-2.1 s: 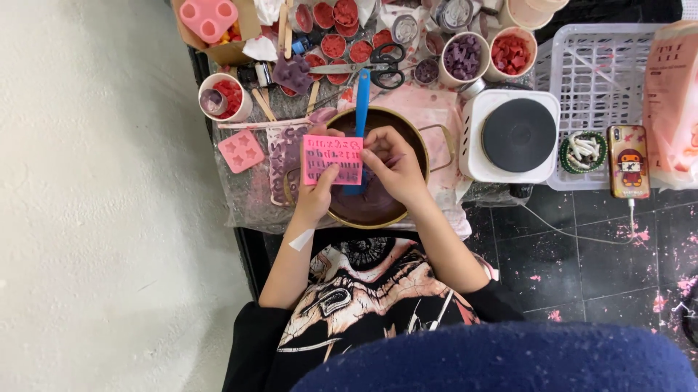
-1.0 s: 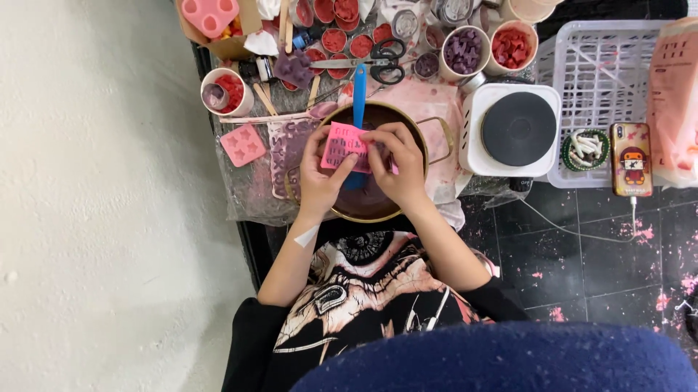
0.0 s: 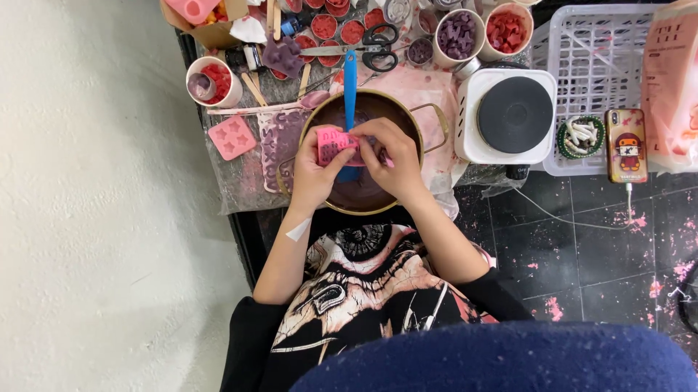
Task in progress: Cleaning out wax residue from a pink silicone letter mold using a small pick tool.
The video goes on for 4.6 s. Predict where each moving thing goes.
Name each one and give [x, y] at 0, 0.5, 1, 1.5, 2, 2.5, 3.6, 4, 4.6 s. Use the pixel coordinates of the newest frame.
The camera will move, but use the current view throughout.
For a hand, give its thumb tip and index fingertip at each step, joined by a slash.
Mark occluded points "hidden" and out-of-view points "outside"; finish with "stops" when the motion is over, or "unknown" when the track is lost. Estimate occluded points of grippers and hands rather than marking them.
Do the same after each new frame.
pink silicone letter mold: [338, 147] [340, 145] [341, 144] [340, 145] [340, 146] [248, 136] [272, 141] stops
thin pink pick tool: [385, 159] [399, 137] [412, 141] [398, 158] [400, 155] [419, 129] [409, 141] [419, 135] [399, 138]
left hand: [352, 150]/[340, 134] [346, 147]/[334, 139] [348, 147]/[339, 132] [347, 144]/[335, 142] [351, 148]/[337, 143] [243, 130]/[219, 108] [360, 147]/[361, 144] [359, 141]/[362, 139] [361, 139]/[363, 136]
right hand: [362, 140]/[356, 133] [425, 117]/[411, 106] [389, 139]/[396, 128] [374, 154]/[387, 146] [377, 150]/[380, 150] [408, 126]/[417, 123] [391, 143]/[399, 137] [404, 130]/[398, 128] [372, 144]/[372, 139]

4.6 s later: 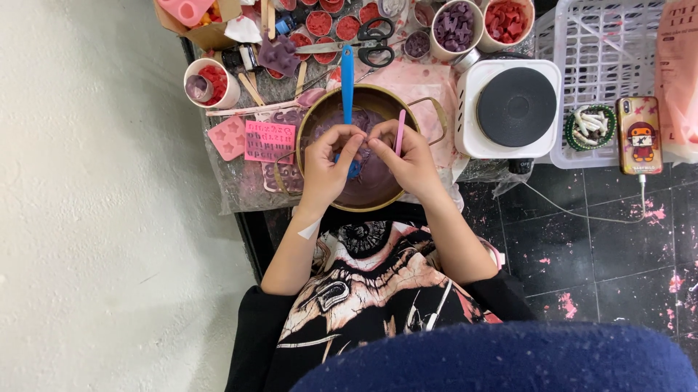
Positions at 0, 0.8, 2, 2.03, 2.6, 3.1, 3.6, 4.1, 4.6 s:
pink silicone letter mold: [269, 143] [269, 143] [274, 143] [273, 143] [245, 138] [353, 135] [348, 142] [348, 129] [340, 115]
thin pink pick tool: [399, 136] [409, 129] [408, 121] [408, 122] [413, 124] [395, 124] [381, 120] [411, 139] [393, 144]
left hand: [361, 138]/[363, 135] [355, 139]/[349, 140] [279, 151]/[235, 127] [279, 151]/[233, 128] [243, 138]/[227, 129] [325, 134]/[323, 119] [352, 161]/[340, 117] [343, 141]/[331, 115] [339, 142]/[312, 102]
right hand: [372, 144]/[372, 138] [380, 135]/[382, 130] [398, 116]/[390, 112] [399, 116]/[390, 112] [402, 125]/[398, 126] [373, 126]/[363, 121] [369, 130]/[356, 125] [375, 130]/[390, 120] [366, 139]/[371, 124]

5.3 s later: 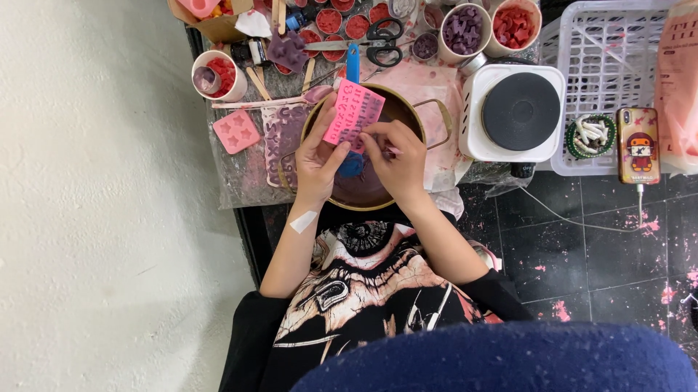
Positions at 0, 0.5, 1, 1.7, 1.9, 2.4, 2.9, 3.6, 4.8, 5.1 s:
pink silicone letter mold: [353, 115] [343, 115] [353, 115] [350, 116] [350, 115] [343, 114] [338, 114] [337, 116] [345, 121] [347, 125]
thin pink pick tool: [390, 150] [401, 142] [392, 147] [397, 138] [394, 143] [399, 134] [394, 144] [392, 144] [439, 121] [517, 15]
left hand: [349, 146]/[337, 109] [346, 140]/[319, 99] [352, 146]/[334, 107] [348, 142]/[330, 103] [348, 143]/[333, 106] [339, 138]/[324, 105] [333, 137]/[318, 103] [330, 134]/[321, 105] [336, 135]/[332, 108] [325, 133]/[326, 113]
right hand: [364, 134]/[369, 130] [370, 131]/[370, 125] [363, 135]/[368, 129] [364, 135]/[369, 126] [362, 135]/[367, 128] [371, 133]/[372, 131] [358, 145]/[361, 129] [354, 147]/[355, 132] [408, 102]/[404, 105] [487, 13]/[495, 17]

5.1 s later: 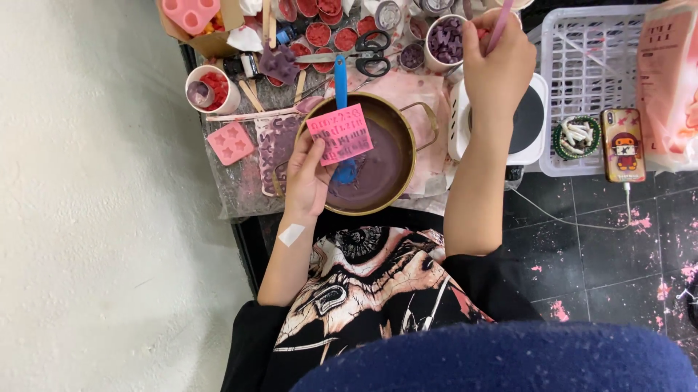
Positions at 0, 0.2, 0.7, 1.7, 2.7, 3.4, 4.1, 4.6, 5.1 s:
pink silicone letter mold: [339, 134] [331, 122] [345, 131] [349, 135] [265, 161] stops
thin pink pick tool: [498, 26] [453, 33] [424, 85] [395, 150] [405, 139] [396, 148] [396, 148] [401, 149] [403, 155]
left hand: [318, 142]/[319, 123] [326, 150]/[310, 117] [328, 153]/[322, 137] [337, 159]/[332, 146] [237, 154]/[234, 145] [357, 158]/[359, 141] [357, 159]/[358, 147] [343, 157]/[342, 150] [353, 159]/[352, 158]
right hand: [470, 25]/[477, 28] [435, 40]/[442, 40] [400, 77]/[393, 75] [359, 150]/[358, 143] [370, 146]/[367, 150] [363, 154]/[359, 155] [364, 155]/[363, 154] [362, 156]/[360, 152] [360, 160]/[360, 151]

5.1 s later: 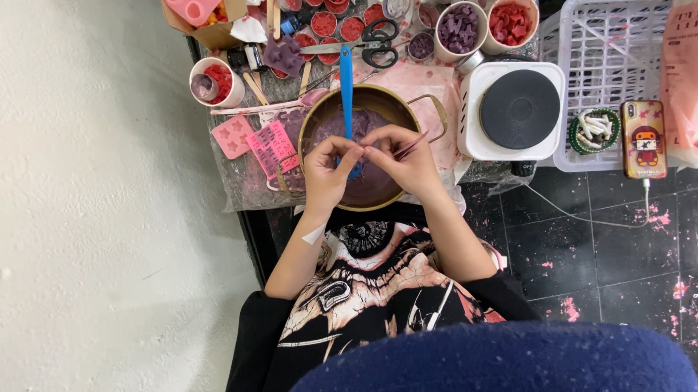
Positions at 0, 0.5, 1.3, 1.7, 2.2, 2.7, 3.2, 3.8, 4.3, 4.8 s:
pink silicone letter mold: [274, 149] [274, 149] [279, 141] [335, 136] [349, 134] [350, 137] [348, 125] [344, 124] [349, 133] [356, 128]
thin pink pick tool: [410, 146] [457, 22] [394, 116] [364, 117] [388, 117] [414, 119] [381, 135] [379, 134] [379, 135] [391, 133]
left hand: [359, 149]/[358, 149] [333, 149]/[338, 146] [271, 141]/[254, 128] [321, 139]/[313, 127] [338, 140]/[331, 130] [324, 136]/[319, 123] [332, 138]/[335, 130] [326, 137]/[328, 126] [334, 141]/[336, 131] [336, 143]/[335, 134]
right hand: [366, 151]/[365, 142] [437, 36]/[447, 36] [383, 103]/[366, 116] [328, 143]/[342, 116] [359, 122]/[361, 119] [381, 120]/[390, 116] [354, 142]/[363, 116] [353, 144]/[357, 123] [357, 143]/[362, 128] [373, 130]/[377, 114]

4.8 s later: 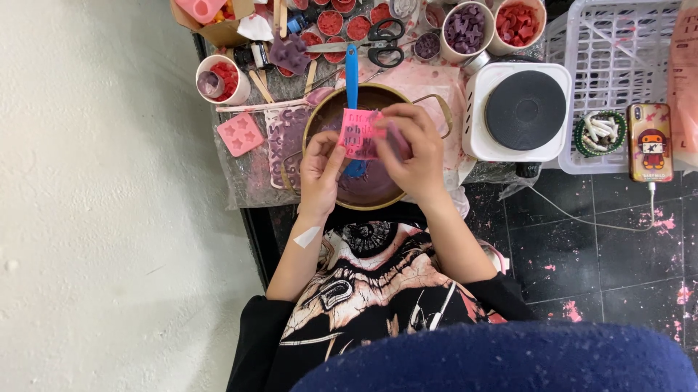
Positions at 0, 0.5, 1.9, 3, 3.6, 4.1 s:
pink silicone letter mold: [361, 134] [360, 139] [351, 135] [257, 125] [255, 132] [255, 132]
thin pink pick tool: [396, 139] [391, 153] [378, 152] [395, 128] [387, 138] [401, 134]
left hand: [341, 148]/[340, 139] [346, 153]/[344, 141] [341, 151]/[343, 143] [237, 138]/[233, 132] [358, 150]/[359, 140] [352, 147]/[353, 142]
right hand: [378, 136]/[382, 121] [368, 146]/[369, 135] [351, 154]/[358, 134] [378, 139]/[374, 134] [367, 149]/[370, 143] [405, 122]/[386, 130]

